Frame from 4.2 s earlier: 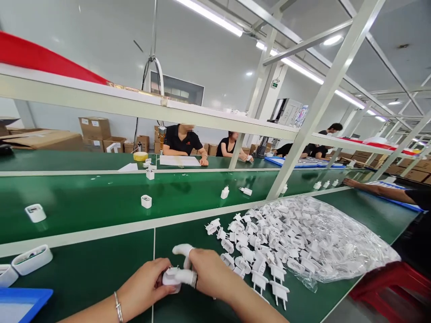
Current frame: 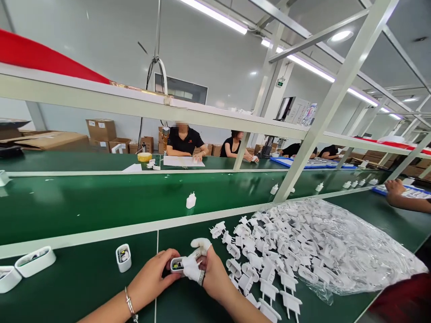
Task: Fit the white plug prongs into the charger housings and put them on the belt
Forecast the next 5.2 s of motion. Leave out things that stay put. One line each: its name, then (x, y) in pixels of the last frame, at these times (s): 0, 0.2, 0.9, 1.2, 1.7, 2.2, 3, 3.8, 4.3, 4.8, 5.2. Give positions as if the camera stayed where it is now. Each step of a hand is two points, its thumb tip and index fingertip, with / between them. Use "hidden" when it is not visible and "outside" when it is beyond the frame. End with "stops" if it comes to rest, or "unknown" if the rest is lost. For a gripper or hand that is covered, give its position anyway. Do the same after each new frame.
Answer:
white charger housing: (178, 266) (182, 273) (181, 272) (182, 267) (179, 272) (180, 278) (180, 278) (180, 278) (180, 278) (178, 249) (159, 204)
white plug prong cap: (193, 263) (190, 260) (184, 264) (186, 258) (183, 264) (180, 269) (180, 269) (180, 269) (180, 269) (178, 243) (160, 200)
white charger housing: (123, 257) (123, 257) (123, 257) (123, 257) (123, 257) (123, 257) (184, 254) (184, 255) (181, 264) (179, 238) (156, 201)
white plug prong cap: hidden hidden hidden hidden hidden (239, 238) (204, 242) (187, 246) (184, 259) (181, 234) (157, 196)
white plug prong cap: hidden hidden hidden hidden hidden hidden hidden hidden hidden (226, 233) (216, 230)
left hand: (178, 275)/(180, 266) (181, 283)/(181, 272) (184, 286)/(179, 276) (183, 278)/(180, 270) (183, 281)/(177, 271) (164, 274)/(171, 250) (183, 260)/(184, 251) (185, 261)/(185, 253) (163, 286)/(180, 243) (177, 253)/(178, 230) (159, 205)/(153, 193)
right hand: (183, 270)/(191, 254) (185, 264)/(190, 250) (199, 283)/(192, 275) (193, 279)/(189, 274) (193, 280)/(187, 269) (241, 252)/(233, 247) (195, 243)/(200, 236) (196, 258)/(189, 252) (195, 264)/(188, 259) (232, 246)/(225, 240) (219, 239)/(214, 227)

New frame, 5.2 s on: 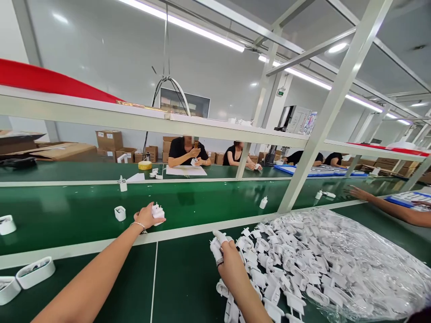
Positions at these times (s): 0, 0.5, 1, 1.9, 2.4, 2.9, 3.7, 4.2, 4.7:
white charger housing: (159, 214) (244, 209) stops
white plug prong cap: (160, 210) (247, 205) stops
white charger housing: (156, 211) (240, 209) stops
white plug prong cap: (156, 206) (241, 203) stops
white charger housing: (120, 213) (133, 214) (180, 293) (177, 294) (178, 293) (180, 294) (169, 296) (171, 276) (165, 215)
white plug prong cap: (217, 242) (205, 253) (186, 272) (181, 287) (180, 288) (181, 290) (166, 271) (171, 256) (166, 208)
left hand: (160, 215)/(155, 202) (134, 221)/(135, 217) (177, 308)/(180, 295) (179, 304)/(180, 299) (179, 300)/(182, 285) (179, 301)/(178, 291) (177, 315)/(181, 275) (174, 271)/(178, 253) (166, 216)/(164, 208)
right hand: (219, 253)/(215, 240) (200, 254)/(202, 241) (186, 273)/(186, 270) (191, 300)/(187, 294) (190, 300)/(184, 287) (196, 277)/(195, 267) (172, 318)/(182, 272) (194, 294)/(190, 265) (219, 290)/(205, 280)

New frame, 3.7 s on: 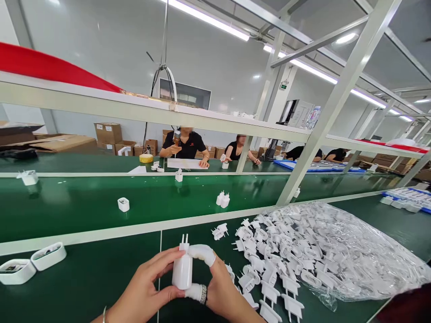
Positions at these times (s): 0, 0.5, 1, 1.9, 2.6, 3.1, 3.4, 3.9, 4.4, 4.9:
white charger housing: (182, 272) (181, 257) (168, 205) (207, 199) stops
white plug prong cap: (184, 248) (182, 238) (170, 199) (198, 198) stops
white charger housing: (123, 205) (123, 205) (123, 205) (164, 284) (149, 289) (159, 287) (159, 287) (160, 284) (161, 278) (159, 276)
white plug prong cap: hidden hidden hidden (187, 259) (166, 266) (167, 274) (168, 276) (167, 275) (164, 268) (163, 270)
left hand: (183, 293)/(185, 259) (180, 256)/(181, 241) (168, 207)/(166, 199) (161, 287)/(171, 276) (170, 293)/(173, 268) (167, 297)/(172, 283) (167, 298)/(172, 284) (167, 297)/(172, 284) (169, 298)/(167, 291) (166, 297)/(170, 288)
right hand: (179, 296)/(187, 256) (197, 277)/(193, 251) (219, 274)/(206, 266) (190, 261)/(195, 259) (180, 267)/(183, 265) (177, 279)/(176, 274) (190, 286)/(180, 278) (184, 286)/(180, 278) (186, 281)/(178, 270) (179, 290)/(175, 278)

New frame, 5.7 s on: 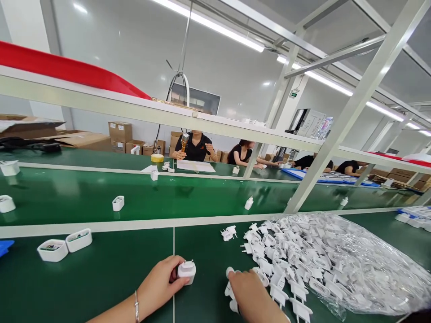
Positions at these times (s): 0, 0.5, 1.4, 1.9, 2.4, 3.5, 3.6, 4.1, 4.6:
white charger housing: (187, 273) (169, 212) (227, 200) stops
white plug prong cap: (187, 266) (170, 207) (230, 195) stops
white charger housing: (119, 204) (119, 204) (177, 247) (189, 270) (189, 267) (192, 273) (191, 270) (194, 266) (190, 275)
white plug prong cap: hidden (196, 257) (197, 260) (186, 273) (184, 274) (182, 276) (181, 271) (184, 257) (183, 262)
left hand: (185, 280)/(186, 276) (165, 218)/(164, 216) (166, 263)/(166, 258) (187, 294)/(184, 281) (188, 290)/(184, 284) (188, 285)/(185, 284) (187, 282)/(183, 280) (183, 278)/(179, 262) (186, 298)/(185, 274)
right hand: (241, 298)/(228, 284) (206, 268)/(196, 251) (198, 259)/(198, 251) (190, 274)/(186, 269) (187, 283)/(185, 277) (187, 284)/(184, 273) (186, 290)/(184, 267) (180, 304)/(185, 264) (179, 312)/(185, 268)

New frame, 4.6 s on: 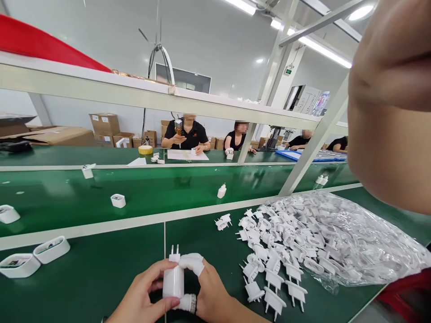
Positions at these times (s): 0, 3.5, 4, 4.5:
white charger housing: (173, 283) (218, 194) stops
white plug prong cap: (174, 257) (219, 189) stops
white charger housing: (118, 200) (189, 192) (177, 231) (175, 247)
white charger housing: (8, 214) (8, 214) (82, 230) (128, 240)
right hand: (170, 312)/(175, 265) (191, 199)/(188, 193) (180, 234)/(175, 226) (230, 222)/(221, 217)

